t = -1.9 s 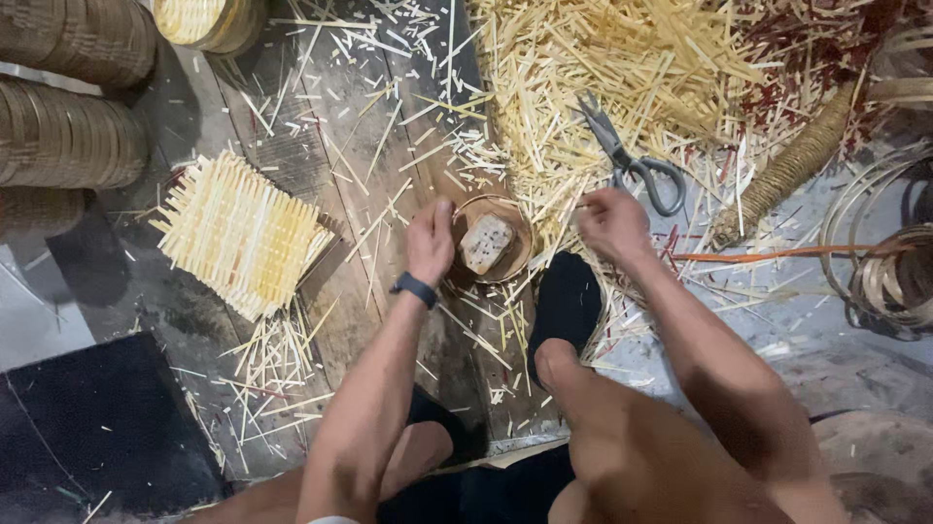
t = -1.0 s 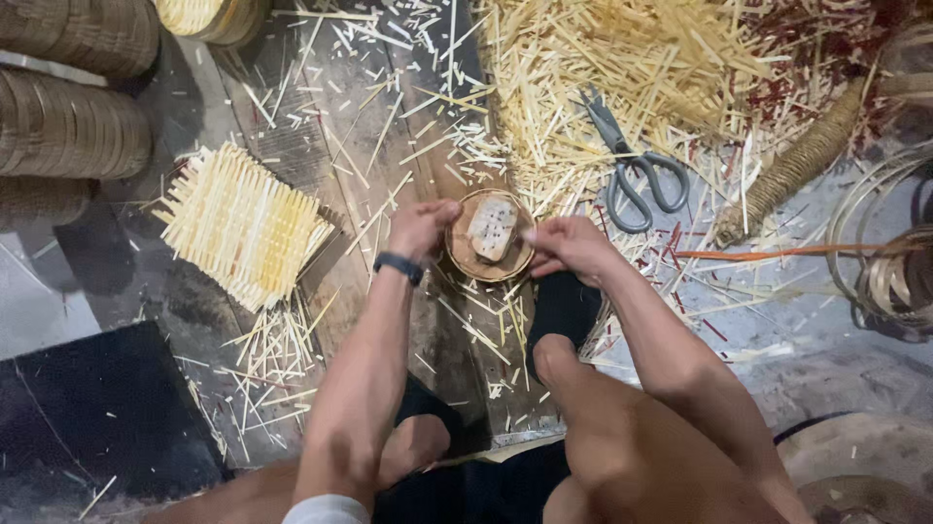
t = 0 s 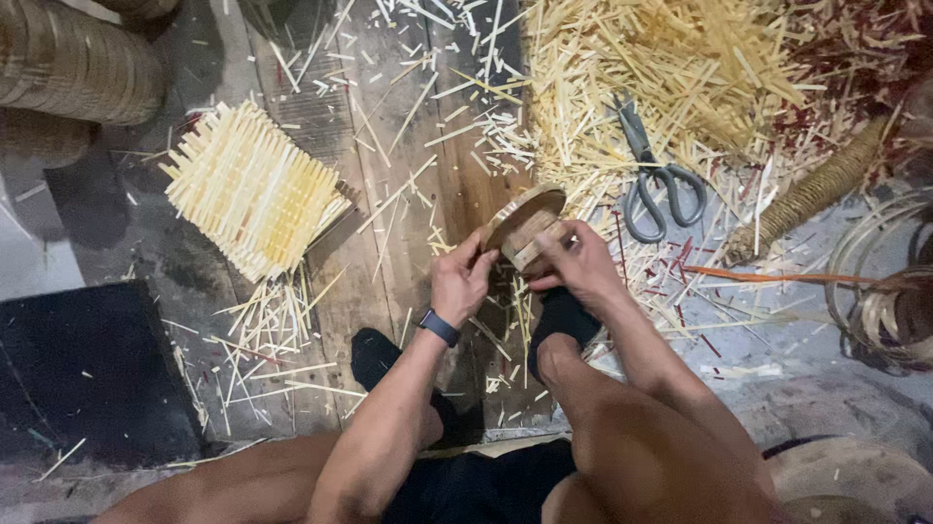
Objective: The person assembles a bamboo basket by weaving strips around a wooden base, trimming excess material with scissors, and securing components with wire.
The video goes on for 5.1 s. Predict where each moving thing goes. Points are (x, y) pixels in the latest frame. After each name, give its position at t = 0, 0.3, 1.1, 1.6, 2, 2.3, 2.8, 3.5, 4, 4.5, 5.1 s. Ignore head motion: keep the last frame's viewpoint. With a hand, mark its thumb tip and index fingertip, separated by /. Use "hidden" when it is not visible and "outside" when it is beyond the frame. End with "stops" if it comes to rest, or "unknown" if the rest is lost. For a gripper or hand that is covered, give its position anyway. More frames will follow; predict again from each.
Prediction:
round woven bamboo tray: (522, 221) (523, 219) (479, 210) outside outside stops
round wooden mold with block handle: (529, 233) (532, 231) (546, 224) (561, 225) (490, 215) (482, 206) (474, 201) (474, 201) hidden hidden hidden
square woven bamboo mat: (255, 189) (255, 189) (255, 189) (255, 189) (255, 189) (255, 189) (240, 170) (285, 94) (482, 206) (484, 201) (501, 198)
bundle of bamboo hoops on orange string: (889, 298) (889, 298) (889, 298) (889, 298) (889, 298) (889, 298) (889, 298) (889, 298) (889, 298) (889, 298) outside
left hand: (488, 258)/(485, 232) (496, 252)/(492, 224) (453, 170)/(459, 169) (373, 45)/(394, 68) (464, 201)/(452, 187) (334, 196)/(275, 153) (303, 226)/(257, 181) (294, 193)/(302, 169) (446, 221)/(419, 195) (444, 215)/(421, 194) (384, 206)/(375, 196)
right hand: (545, 235)/(547, 229) (534, 235)/(543, 225) (564, 230)/(556, 213) (579, 227)/(571, 215) (525, 207)/(524, 199) (526, 210)/(522, 208) (533, 213)/(527, 226) (553, 195)/(536, 199) (518, 214)/(525, 201) (528, 209)/(544, 197) outside

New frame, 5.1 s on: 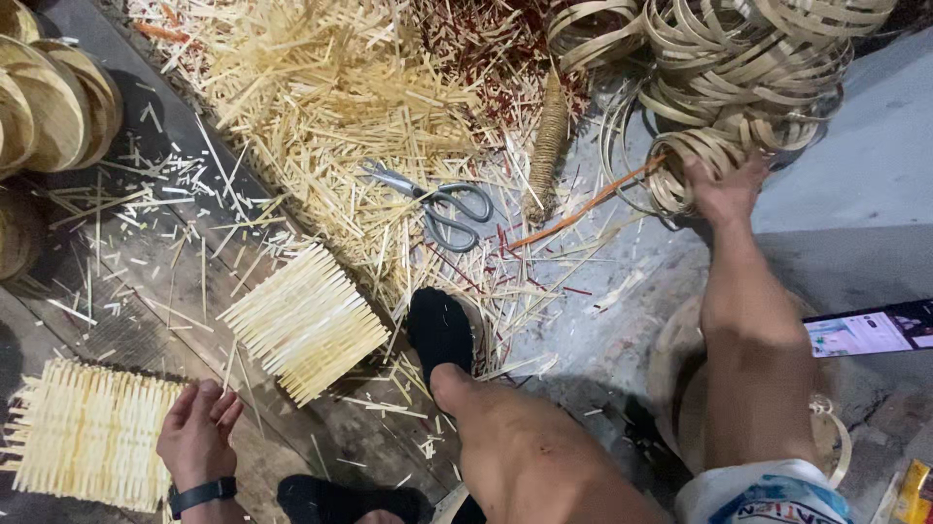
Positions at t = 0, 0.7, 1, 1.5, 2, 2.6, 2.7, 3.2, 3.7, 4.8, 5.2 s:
bundle of bamboo hoops on orange string: (685, 167) (591, 217) (565, 226) (560, 228) (560, 224) (619, 162) (598, 167) (601, 203) stops
single thin bamboo hoop: hidden hidden hidden hidden hidden hidden hidden hidden (538, 82) (342, 391) (330, 515)
left hand: (209, 389)/(200, 385) (215, 389)/(212, 385) (219, 390)/(219, 383) (228, 387)/(225, 383) (222, 384)/(219, 377) (217, 389)/(217, 382) (218, 390)/(216, 382) (223, 383)/(224, 380) (220, 391)/(219, 386) (239, 356)/(270, 325) (180, 434)/(264, 439)
right hand: (690, 161)/(756, 142) (545, 260)/(540, 251) (511, 281)/(515, 279) (581, 204)/(597, 197) (585, 175)/(596, 179) (794, 15)/(795, 30) (753, 54)/(765, 65) (698, 134)/(725, 115) (566, 96)/(569, 86) (341, 350)/(339, 308) (249, 519)/(240, 507)

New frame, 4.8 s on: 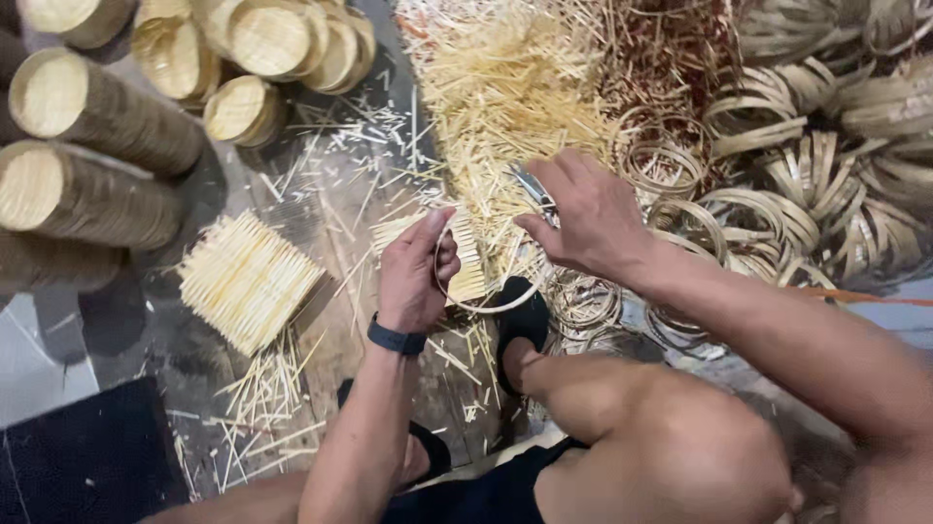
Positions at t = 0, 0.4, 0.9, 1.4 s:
single thin bamboo hoop: (493, 262) (456, 335) (418, 268) (420, 290)
left hand: (435, 214)/(455, 210) (393, 235)/(430, 269) (348, 230)/(379, 235) (385, 242)/(379, 264)
right hand: (522, 215)/(535, 185) (418, 297)/(421, 281) (433, 209)/(432, 216) (429, 239)/(457, 260)

